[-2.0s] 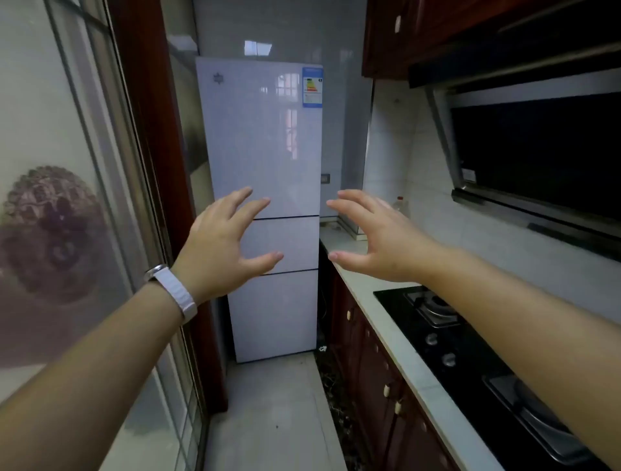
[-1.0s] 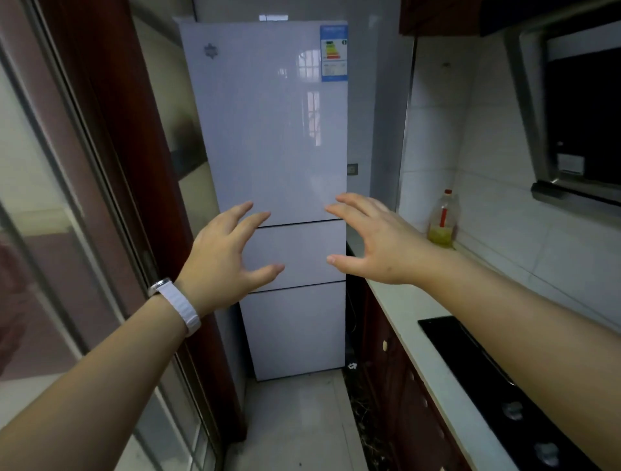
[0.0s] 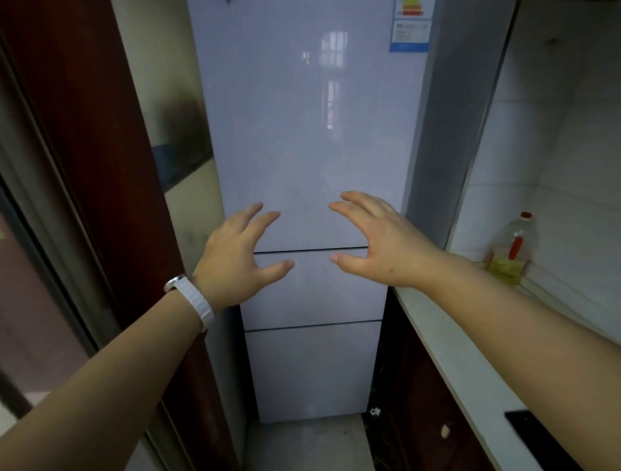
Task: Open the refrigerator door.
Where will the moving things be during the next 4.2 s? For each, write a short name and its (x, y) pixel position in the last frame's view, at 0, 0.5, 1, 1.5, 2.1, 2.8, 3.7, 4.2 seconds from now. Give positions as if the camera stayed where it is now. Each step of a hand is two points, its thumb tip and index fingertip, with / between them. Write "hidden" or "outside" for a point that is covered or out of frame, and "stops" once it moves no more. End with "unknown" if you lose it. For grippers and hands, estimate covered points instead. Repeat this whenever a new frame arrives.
white upper refrigerator door: (310, 121) (310, 121) (310, 121) (310, 121) (308, 124) (288, 128) (326, 121) (374, 132)
left hand: (292, 259)/(276, 209) (272, 225)/(260, 193) (253, 198)/(237, 186) (246, 181)/(220, 182) (244, 178)/(226, 187) (243, 200)/(221, 192) (296, 248)/(266, 189) (367, 259)/(358, 201)
right hand: (332, 256)/(331, 200) (300, 227)/(301, 187) (288, 204)/(284, 174) (271, 197)/(265, 167) (267, 201)/(261, 173) (261, 221)/(258, 188) (321, 263)/(318, 210) (421, 296)/(419, 230)

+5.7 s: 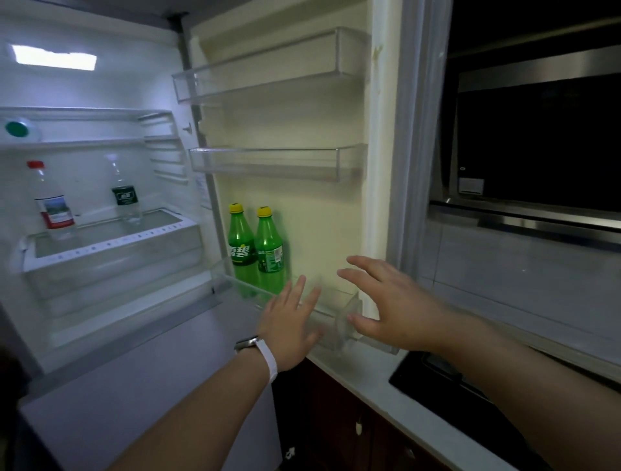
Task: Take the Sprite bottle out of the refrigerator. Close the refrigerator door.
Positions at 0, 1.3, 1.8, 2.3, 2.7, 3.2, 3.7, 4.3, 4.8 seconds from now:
white upper refrigerator door: (306, 175) (308, 175) (308, 175) (308, 175) (308, 175) (308, 175) (308, 175) (308, 175) (324, 177)
green Sprite bottle: (243, 253) (243, 253) (246, 247) (232, 230) (221, 223) (251, 265) (263, 282) (329, 299) (370, 292)
yellow bottle cap: (236, 208) (236, 208) (236, 205) (222, 188) (207, 165) (241, 198) (255, 209) (330, 224) (390, 217)
left hand: (325, 327)/(318, 282) (243, 258)/(226, 240) (260, 254)/(248, 241) (246, 239)/(233, 221) (237, 231)/(221, 212) (271, 274)/(252, 253) (284, 291)/(264, 265) (357, 310)/(332, 284) (390, 301)/(369, 276)
right hand: (346, 314)/(337, 266) (273, 263)/(271, 231) (261, 267)/(260, 236) (260, 264)/(261, 234) (264, 262)/(260, 226) (292, 294)/(280, 254) (315, 306)/(307, 260) (414, 291)/(407, 246) (430, 270)/(423, 222)

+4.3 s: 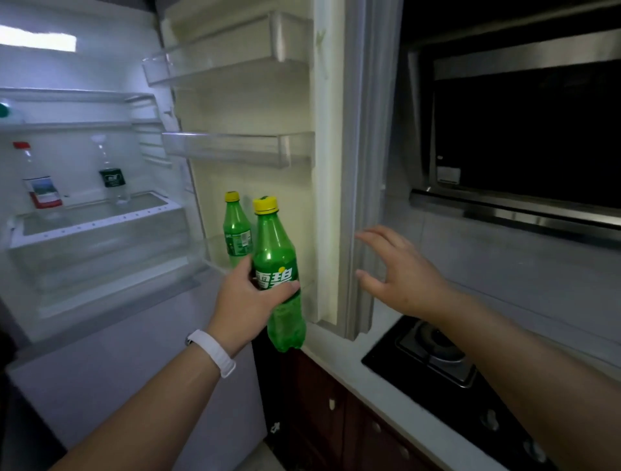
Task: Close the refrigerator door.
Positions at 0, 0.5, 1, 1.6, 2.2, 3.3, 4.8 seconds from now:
white upper refrigerator door: (281, 160) (294, 162) (278, 174) (197, 174) (137, 159) (95, 160) (233, 245)
green Sprite bottle: (277, 276) (316, 271) (277, 294) (158, 335) outside (37, 308) (67, 267)
yellow bottle cap: (265, 205) (308, 202) (259, 223) (117, 244) outside outside (39, 210)
left hand: (301, 286)/(283, 263) (337, 280)/(319, 256) (293, 303)/(279, 281) (190, 341)/(158, 316) (38, 368)/outside (70, 310)/(34, 298) (88, 272)/(72, 256)
right hand: (357, 271)/(355, 230) (380, 253)/(378, 207) (355, 262)/(353, 214) (244, 291)/(252, 221) (76, 322)/(57, 248) (90, 260)/(63, 224) (116, 247)/(103, 212)

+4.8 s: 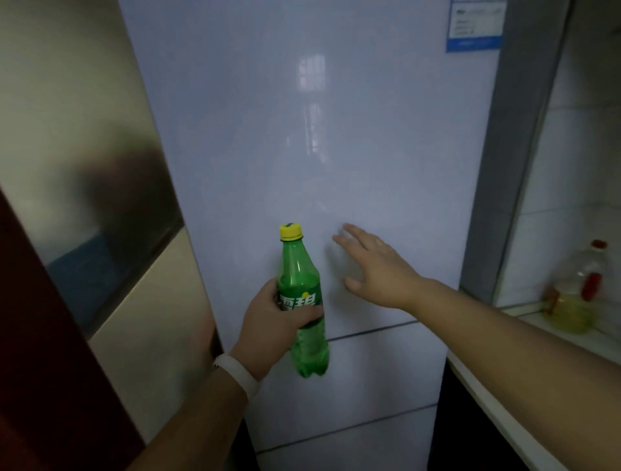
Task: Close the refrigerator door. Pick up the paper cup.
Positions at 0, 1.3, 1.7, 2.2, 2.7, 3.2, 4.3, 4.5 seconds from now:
green Sprite bottle: (301, 301) (553, 351) (557, 367) (550, 367) (543, 362) (567, 347) outside hidden
yellow bottle cap: (290, 231) (549, 298) (549, 325) (543, 333) (540, 332) (571, 315) outside hidden
white paper cup with red print: (620, 415) (620, 415) (620, 415) (615, 405) (614, 402) outside hidden hidden
left hand: (319, 312)/(305, 286) (568, 371)/(554, 340) (582, 388)/(553, 356) (576, 382)/(543, 360) (560, 382)/(545, 355) (583, 368)/(570, 339) outside unknown
right hand: (343, 278)/(337, 231) outside outside (599, 408)/outside (599, 404)/outside outside unknown

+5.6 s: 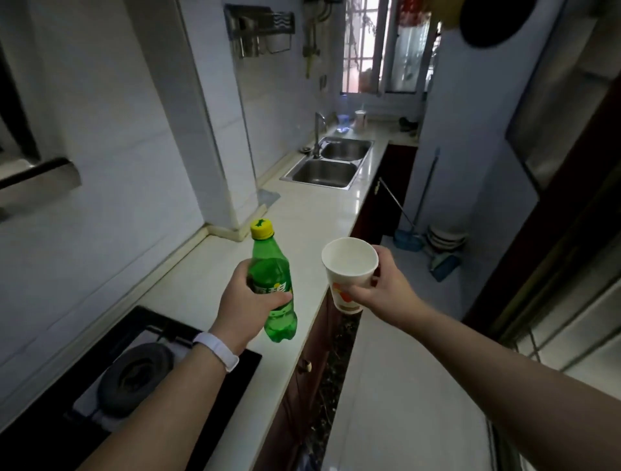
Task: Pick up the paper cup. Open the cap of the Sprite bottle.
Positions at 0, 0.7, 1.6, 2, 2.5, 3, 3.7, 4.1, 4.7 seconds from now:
green Sprite bottle: (272, 285) (337, 226) (365, 172) (335, 167) (294, 183) (288, 193) (291, 206) (291, 208) (286, 175)
yellow bottle cap: (262, 229) (334, 188) (352, 145) (322, 145) (275, 165) (267, 180) (271, 198) (271, 200) (261, 153)
white paper cup with red print: (349, 273) (408, 211) (412, 164) (374, 152) (328, 169) (306, 187) (302, 211) stops
left hand: (289, 295)/(270, 264) (349, 235)/(337, 214) (378, 175)/(360, 167) (346, 169)/(330, 161) (305, 185)/(288, 178) (300, 192)/(280, 191) (301, 205)/(282, 204) (301, 207)/(282, 206) (292, 175)/(279, 166)
right hand: (340, 286)/(361, 248) (399, 222)/(417, 198) (409, 172)/(413, 155) (372, 161)/(373, 144) (328, 177)/(325, 165) (311, 193)/(299, 186) (310, 215)/(295, 209) (312, 217)/(295, 208) (295, 163)/(288, 163)

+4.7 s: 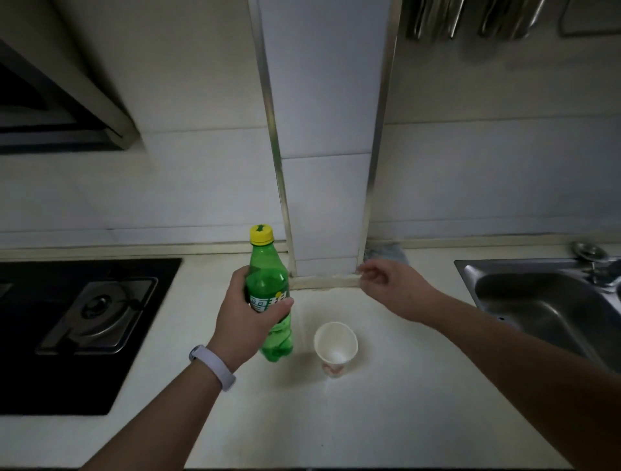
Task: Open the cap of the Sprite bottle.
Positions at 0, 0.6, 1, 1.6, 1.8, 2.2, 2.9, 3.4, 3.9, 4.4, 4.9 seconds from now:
green Sprite bottle: (269, 295) (264, 316) (258, 330) (247, 347) (248, 345) (247, 349) (255, 350) (256, 353) (256, 354) (250, 356) (256, 352)
yellow bottle cap: (261, 234) (286, 256) (285, 270) (278, 295) (280, 288) (281, 300) (288, 293) (287, 304) (288, 300) (285, 303) (327, 292)
left hand: (290, 303)/(268, 274) (289, 324)/(266, 281) (279, 338)/(262, 295) (264, 363)/(260, 313) (267, 358)/(260, 311) (265, 365)/(261, 318) (274, 366)/(270, 318) (274, 371)/(270, 319) (274, 369)/(269, 320) (267, 372)/(264, 322) (270, 366)/(269, 313)
right hand: (359, 284)/(357, 272) (276, 242)/(302, 257) (266, 267)/(300, 279) (266, 300)/(269, 292) (263, 288)/(280, 289) (284, 304)/(271, 299) (269, 296)/(283, 291) (273, 294)/(286, 292) (279, 303)/(281, 297) (273, 307)/(276, 302) (320, 300)/(319, 290)

